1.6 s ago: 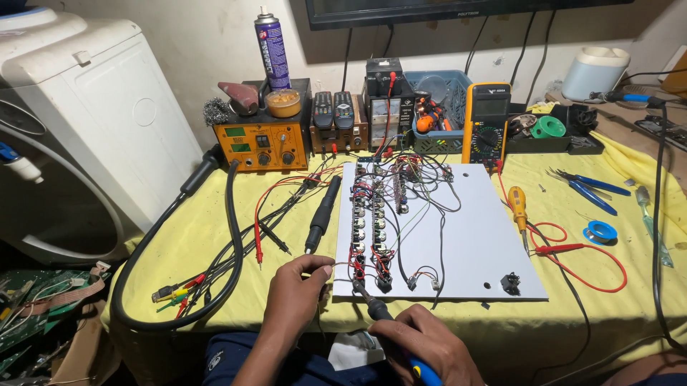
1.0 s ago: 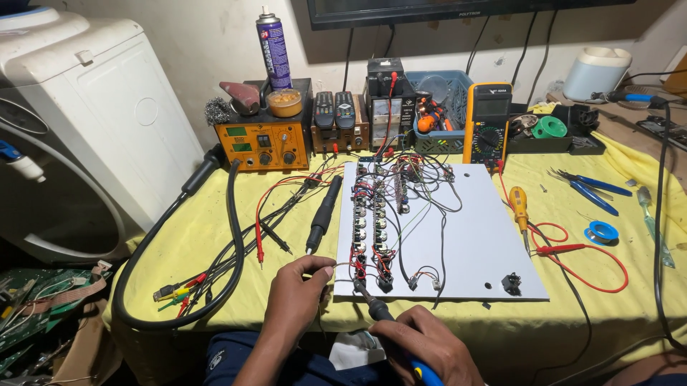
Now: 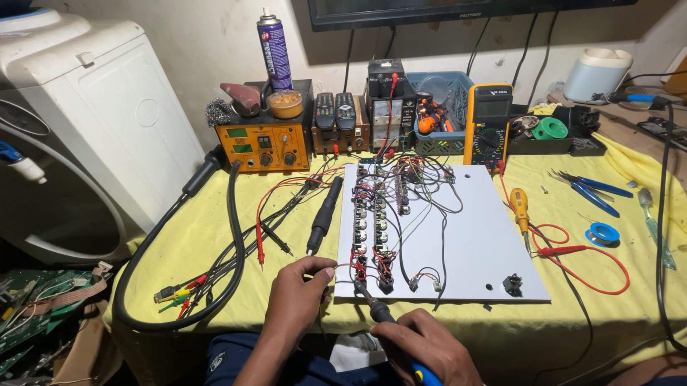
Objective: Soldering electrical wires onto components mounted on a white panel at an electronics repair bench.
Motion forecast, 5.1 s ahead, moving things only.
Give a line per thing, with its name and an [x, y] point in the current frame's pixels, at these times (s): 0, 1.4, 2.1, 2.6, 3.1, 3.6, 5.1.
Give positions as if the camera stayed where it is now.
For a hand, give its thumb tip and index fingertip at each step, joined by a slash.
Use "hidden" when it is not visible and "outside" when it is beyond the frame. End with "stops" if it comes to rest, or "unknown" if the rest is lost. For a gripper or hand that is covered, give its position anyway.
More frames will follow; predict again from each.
blue soldering iron: [396, 339] [394, 337] [395, 333] [393, 340] [496, 315] [496, 302] [479, 308]
left hand: [329, 270]/[338, 269] [328, 268]/[336, 266] [328, 264]/[336, 263] [333, 268]/[338, 263] [340, 276]/[339, 270] [367, 258]/[376, 258] [380, 269]/[383, 261]
right hand: [392, 354]/[372, 332] [384, 360]/[372, 342] [390, 354]/[371, 339] [394, 355]/[375, 347] [458, 310]/[461, 283] [474, 285]/[464, 283] [453, 290]/[445, 288]

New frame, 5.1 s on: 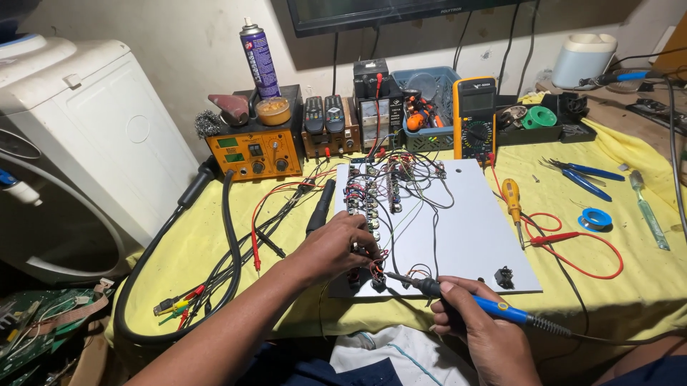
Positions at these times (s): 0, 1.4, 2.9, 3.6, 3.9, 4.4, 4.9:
blue soldering iron: [472, 299] [466, 308] [464, 310] [465, 312] [470, 311] [515, 287] [527, 263]
left hand: [374, 267]/[377, 259] [375, 266]/[378, 259] [374, 263]/[376, 258] [375, 263]/[377, 259] [375, 265]/[376, 259] [274, 139]/[268, 123] [219, 120]/[200, 99]
right hand: [445, 284]/[438, 282] [441, 290]/[434, 287] [435, 307]/[427, 292] [437, 299]/[432, 287] [443, 296]/[437, 287] [497, 273]/[491, 262] [514, 253]/[507, 244]

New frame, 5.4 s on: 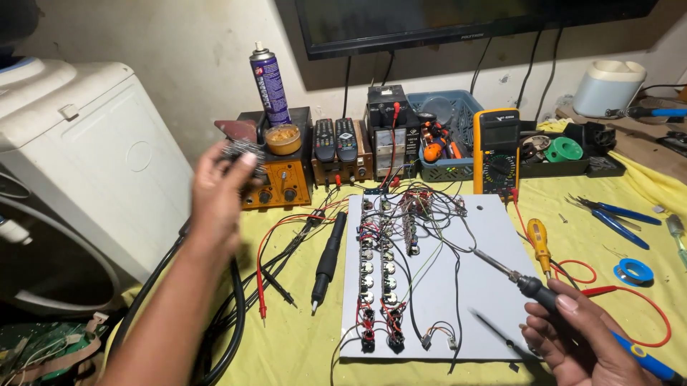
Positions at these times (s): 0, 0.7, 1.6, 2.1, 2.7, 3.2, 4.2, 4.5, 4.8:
blue soldering iron: [580, 316] [574, 342] [645, 362] [649, 357] [634, 368] [675, 379] outside [670, 384] outside
steel wool ball: [243, 161] [443, 280] [393, 268] [456, 276] [475, 296] [462, 289] [454, 294] [485, 308] [416, 261]
left hand: [251, 158]/[229, 141] [446, 264]/[441, 260] [406, 253]/[355, 249] [457, 273]/[429, 243] [476, 273]/[478, 267] [462, 269]/[453, 256] [452, 271]/[449, 285] [483, 288]/[479, 282] [419, 247]/[398, 228]
right hand: [565, 303]/[553, 285] [537, 318]/[523, 296] [612, 332]/[584, 316] [622, 322]/[589, 302] [599, 338]/[573, 323] [652, 349]/[616, 326] [651, 371]/[628, 349] [647, 355]/[617, 336] [647, 362]/[623, 353]

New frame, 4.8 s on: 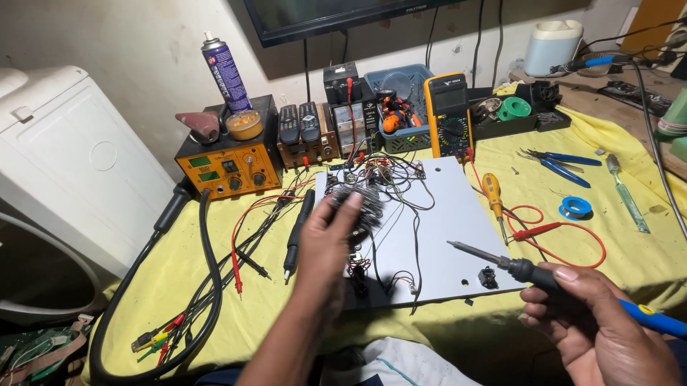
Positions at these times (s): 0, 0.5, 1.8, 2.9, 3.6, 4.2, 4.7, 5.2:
blue soldering iron: [588, 294] [588, 274] [532, 288] [453, 263] [452, 266] [451, 264] [447, 259] [446, 256]
steel wool ball: [355, 210] [169, 141] [184, 142] stops
left hand: [356, 197]/[346, 189] [174, 138]/[154, 138] [246, 171]/[243, 169] [345, 283]/[349, 285] [349, 281]/[349, 290] [348, 279]/[348, 284] stops
right hand: [564, 273]/[548, 270] [580, 257]/[561, 253] [506, 273]/[503, 271] [433, 255]/[436, 272] [431, 257]/[433, 272] [429, 259]/[428, 272] [426, 257]/[424, 265] [422, 256]/[422, 260]

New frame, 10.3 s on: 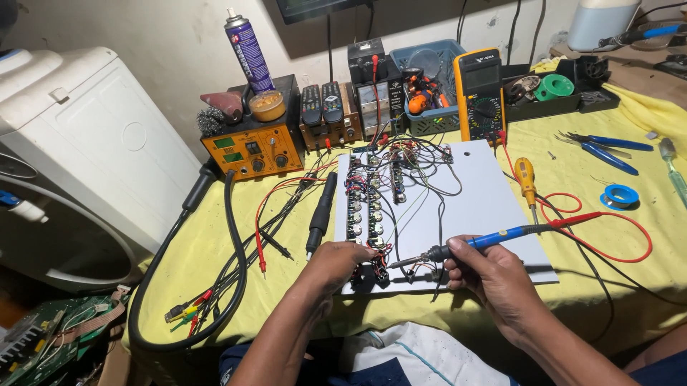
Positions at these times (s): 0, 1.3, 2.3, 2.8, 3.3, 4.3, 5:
blue soldering iron: [478, 242] [506, 244] [511, 272] [495, 292] [436, 348] [432, 346] [431, 345]
left hand: [371, 253]/[376, 251] [361, 262]/[372, 263] [358, 265]/[370, 260] [367, 267]/[374, 263] [360, 258]/[367, 257] [372, 259]/[371, 263] [373, 259]/[371, 263]
right hand: [453, 242]/[450, 243] [485, 240]/[479, 238] [481, 266]/[481, 266] [456, 296]/[448, 272] [423, 383]/[410, 349] [426, 368]/[410, 348] [420, 376]/[407, 347]

